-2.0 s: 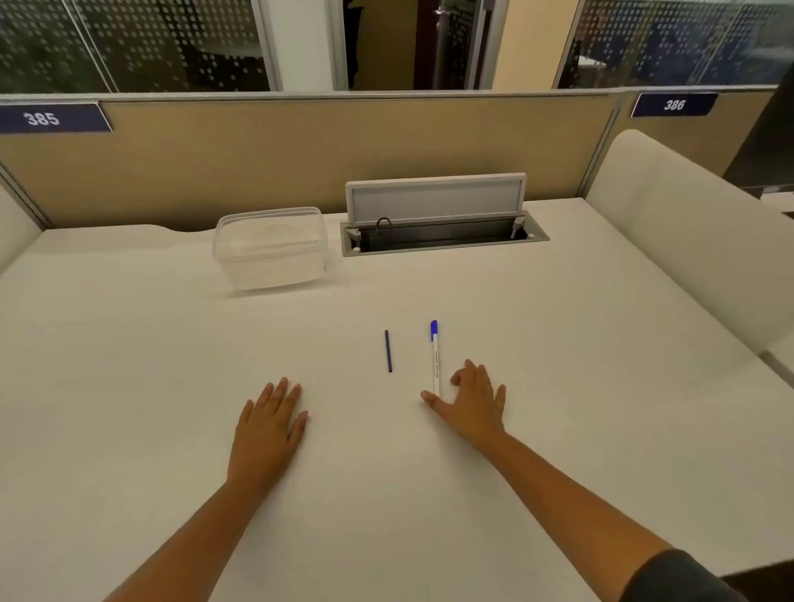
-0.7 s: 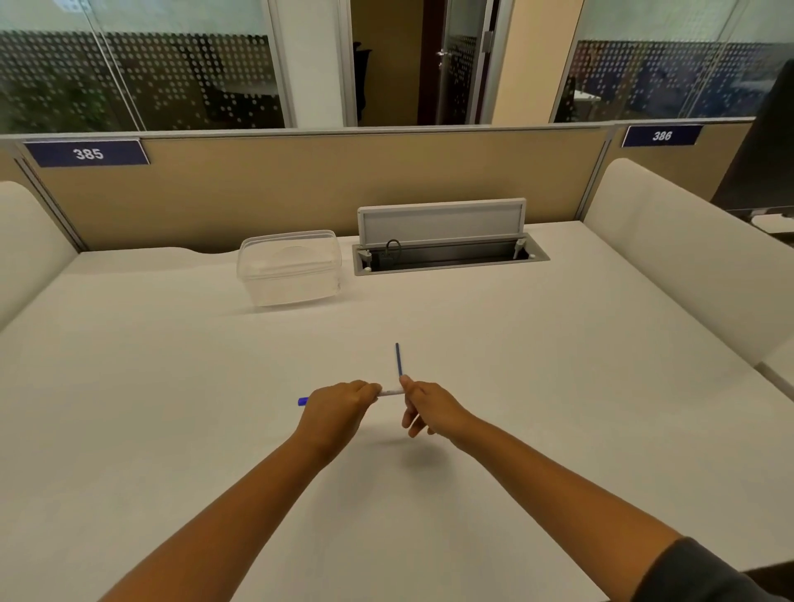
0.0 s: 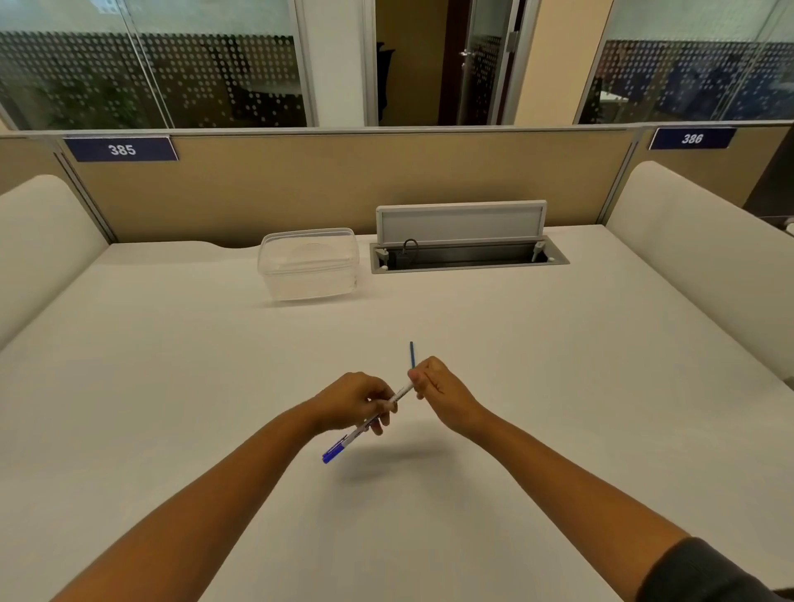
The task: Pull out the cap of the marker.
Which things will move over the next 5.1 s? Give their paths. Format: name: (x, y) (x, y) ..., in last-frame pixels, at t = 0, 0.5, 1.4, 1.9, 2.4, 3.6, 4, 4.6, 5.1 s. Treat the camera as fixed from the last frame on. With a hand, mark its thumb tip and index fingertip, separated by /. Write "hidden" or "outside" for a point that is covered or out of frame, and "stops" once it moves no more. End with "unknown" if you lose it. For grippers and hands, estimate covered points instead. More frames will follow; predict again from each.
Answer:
white marker with blue cap: (368, 422) (357, 384) (357, 365) (386, 333) (381, 324) (376, 323) (367, 320) (377, 326) (366, 345)
left hand: (389, 403)/(394, 410) (371, 384)/(382, 378) (365, 381)/(382, 373) (385, 342)/(395, 307) (389, 321)/(405, 328) (385, 325)/(402, 321) (377, 318)/(392, 323) (388, 327)/(398, 335) (390, 359)/(396, 370)
right hand: (410, 368)/(410, 381) (413, 372)/(420, 397) (403, 390)/(393, 413) (392, 379)/(402, 393) (389, 367)/(380, 385) (386, 375)/(393, 391) (404, 361)/(399, 387) (389, 373)/(389, 400) (425, 361)/(424, 383)

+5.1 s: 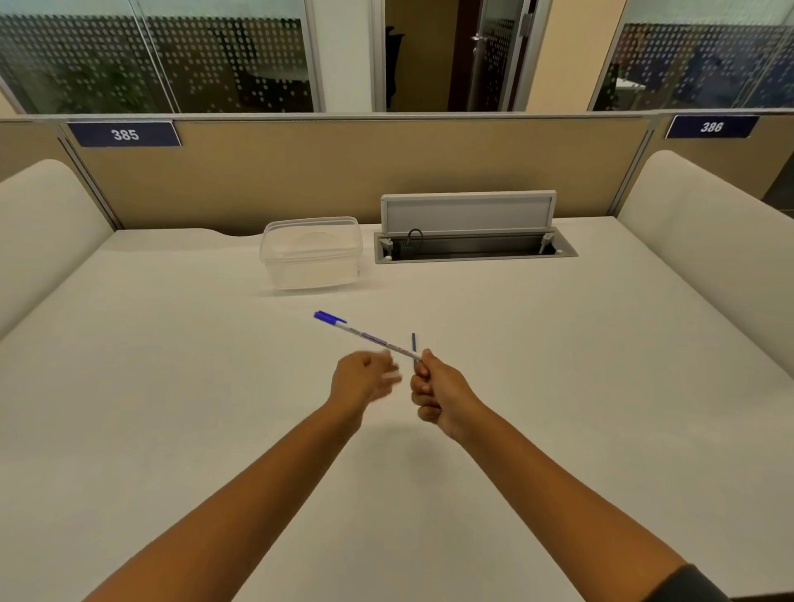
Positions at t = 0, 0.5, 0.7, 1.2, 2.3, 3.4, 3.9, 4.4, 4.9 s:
white marker with blue cap: (367, 335) (365, 378) (374, 384) (390, 386) (369, 370) (363, 382) (367, 378) (347, 379) (344, 383)
left hand: (390, 349)/(397, 361) (397, 371)/(389, 364) (404, 370)/(395, 368) (413, 355)/(402, 375) (401, 356)/(383, 372) (396, 355)/(395, 381) (398, 356)/(394, 377) (383, 371)/(382, 381) (379, 376)/(379, 382)
right hand: (427, 352)/(424, 375) (423, 342)/(421, 371) (428, 340)/(423, 361) (431, 336)/(428, 357) (423, 330)/(424, 357) (413, 329)/(415, 355) (414, 335)/(414, 359) (409, 352)/(406, 369) (402, 369)/(404, 369)

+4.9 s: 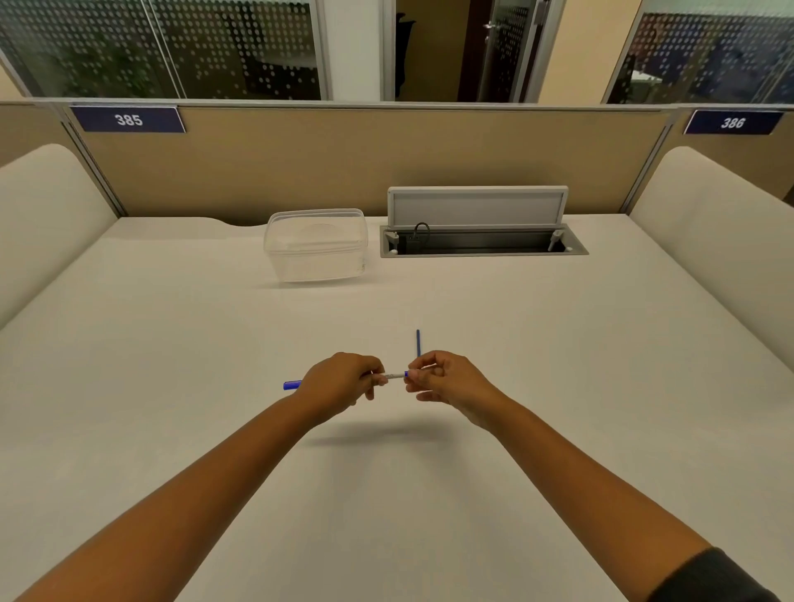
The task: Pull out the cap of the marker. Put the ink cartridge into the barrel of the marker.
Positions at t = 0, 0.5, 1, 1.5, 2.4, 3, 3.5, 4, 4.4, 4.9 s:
white marker with blue cap: (346, 380) (348, 376) (343, 382) (342, 383) (354, 408) (353, 400) (343, 394) (313, 410) (333, 405) (328, 396)
small blue end cap: (408, 374) (412, 379) (408, 375) (408, 376) hidden hidden hidden (450, 365) (474, 361) (490, 376)
left hand: (382, 373)/(382, 379) (385, 371)/(380, 375) (380, 372)/(378, 375) (379, 371)/(376, 375) (387, 393)/(388, 414) (385, 376)/(383, 382) (389, 387)/(375, 379) (351, 384)/(345, 408) (364, 389)/(365, 401) (366, 397)/(365, 402)
right hand: (406, 367)/(407, 367) (409, 367)/(407, 369) (409, 358)/(403, 374) (402, 380)/(403, 373) (399, 384)/(407, 381) (400, 375)/(404, 373) (401, 372)/(405, 371) (463, 359)/(466, 358) (479, 371)/(484, 372) (480, 379)/(490, 376)

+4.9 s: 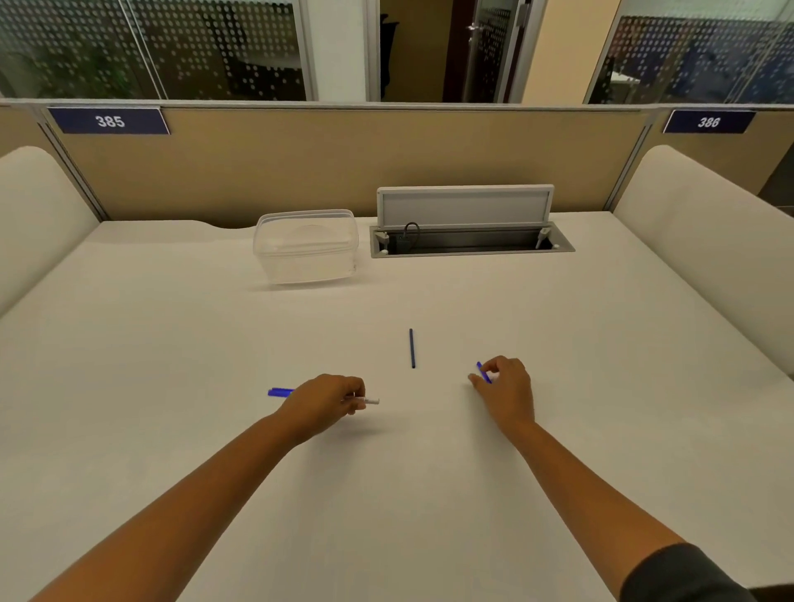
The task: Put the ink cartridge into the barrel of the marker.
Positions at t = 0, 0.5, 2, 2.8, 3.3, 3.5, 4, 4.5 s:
white marker with blue cap: (324, 397) (335, 383) (382, 362) (440, 329) (451, 336) (457, 339) (454, 334) (385, 357)
dark ink cartridge: hidden hidden hidden (367, 377) (321, 264) (314, 231) (319, 261) (319, 261)
left hand: (361, 398)/(361, 402) (357, 400)/(360, 391) (353, 412)/(346, 394) (360, 382)/(356, 380) (305, 262)/(301, 264) (291, 231)/(291, 234) (311, 238)/(301, 229) (386, 358)/(386, 358)
right hand: (473, 376)/(483, 373) (362, 408)/(371, 406) (367, 394)/(376, 390) (401, 356)/(407, 357) (414, 359)/(429, 364) (421, 359)/(429, 362) (418, 356)/(425, 357) (367, 400)/(376, 402)

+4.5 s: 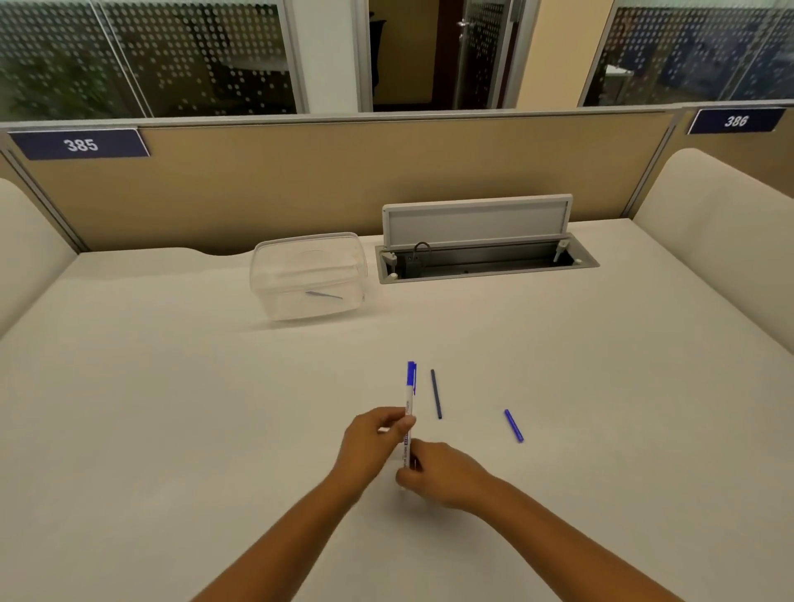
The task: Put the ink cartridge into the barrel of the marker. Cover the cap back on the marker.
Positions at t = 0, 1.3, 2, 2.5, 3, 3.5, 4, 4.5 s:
white marker with blue cap: (409, 415) (330, 380) (334, 383) (341, 390) (358, 395) (374, 404) (378, 408) (372, 416)
small blue end cap: (514, 426) (514, 426) (514, 426) (514, 426) (513, 425) (511, 424) (452, 407) (432, 430)
dark blue ink cartridge: (437, 393) (394, 421) (397, 416) (390, 405) hidden hidden hidden hidden
left hand: (411, 419)/(411, 415) (330, 372)/(337, 377) (332, 375)/(343, 382) (344, 383)/(352, 388) (363, 385)/(370, 388) (376, 394)/(383, 395) (382, 402)/(391, 403) (377, 412)/(382, 412)
right hand: (392, 469)/(402, 468) (408, 441)/(412, 449) (411, 435)/(418, 442) (404, 403)/(411, 407) (468, 397)/(479, 385) (519, 431)/(512, 417) (465, 417)/(460, 409) (448, 434)/(441, 426)

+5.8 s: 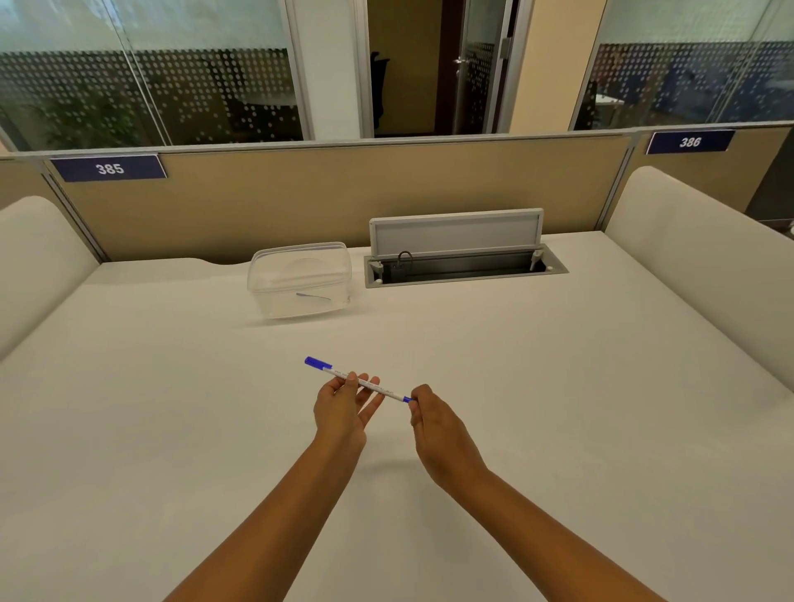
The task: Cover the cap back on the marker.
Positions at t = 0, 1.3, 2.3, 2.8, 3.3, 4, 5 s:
small blue end cap: (408, 400) (398, 404) (398, 398) (395, 406) (400, 405) (394, 411) hidden
left hand: (355, 377)/(356, 374) (345, 367)/(347, 362) (343, 361)/(345, 355) (343, 368)/(346, 361) (344, 366)/(345, 361) (342, 371)/(344, 364) (341, 373)/(342, 367)
right hand: (407, 402)/(407, 411) (406, 401)/(397, 419) (399, 390)/(388, 419) (401, 394)/(391, 419) (405, 391)/(393, 420) (396, 408)/(395, 425) (390, 411)/(392, 436)

